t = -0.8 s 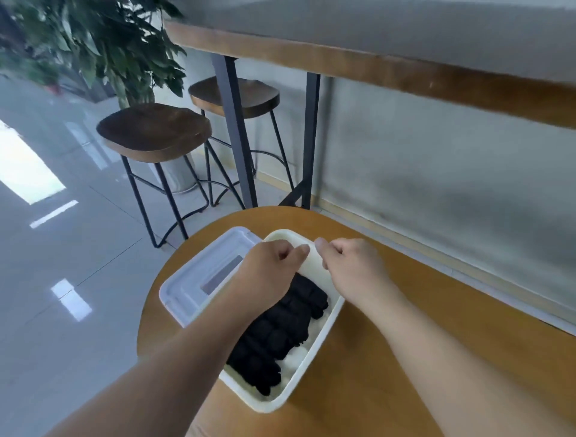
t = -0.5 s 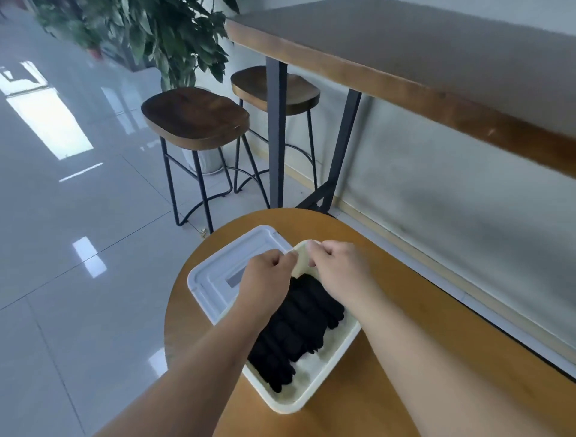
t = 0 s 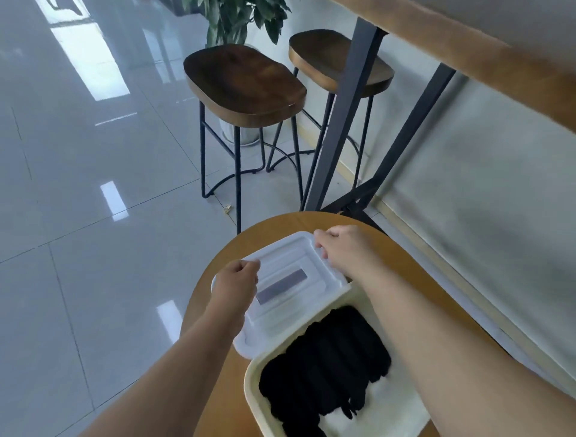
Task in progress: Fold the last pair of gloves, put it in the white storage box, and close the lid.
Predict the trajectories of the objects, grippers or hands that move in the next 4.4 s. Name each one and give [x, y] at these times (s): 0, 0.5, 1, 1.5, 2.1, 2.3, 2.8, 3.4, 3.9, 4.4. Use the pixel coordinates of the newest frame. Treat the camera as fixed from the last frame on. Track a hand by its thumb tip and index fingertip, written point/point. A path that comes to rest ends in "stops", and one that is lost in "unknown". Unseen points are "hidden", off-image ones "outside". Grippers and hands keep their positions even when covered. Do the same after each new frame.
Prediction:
white plastic lid with gray handle: [281, 291] [281, 291] [281, 289] [282, 287] [279, 287] [277, 281] [288, 255] [352, 368] [359, 395] [358, 399]
left hand: [254, 260]/[256, 274] [221, 296]/[229, 297] [220, 304]/[223, 300] [221, 301]/[222, 294] [213, 296]/[219, 289] [209, 284]/[215, 285] [202, 257]/[205, 260] [251, 374]/[249, 377] [257, 402]/[255, 406] [257, 410]/[255, 415]
right hand: [320, 235]/[324, 254] [338, 247]/[339, 250] [333, 253]/[330, 260] [330, 250]/[327, 257] [323, 251]/[322, 258] [322, 245]/[319, 254] [348, 211]/[348, 219] [416, 294]/[402, 286] [420, 317]/[407, 298] [411, 319]/[400, 303]

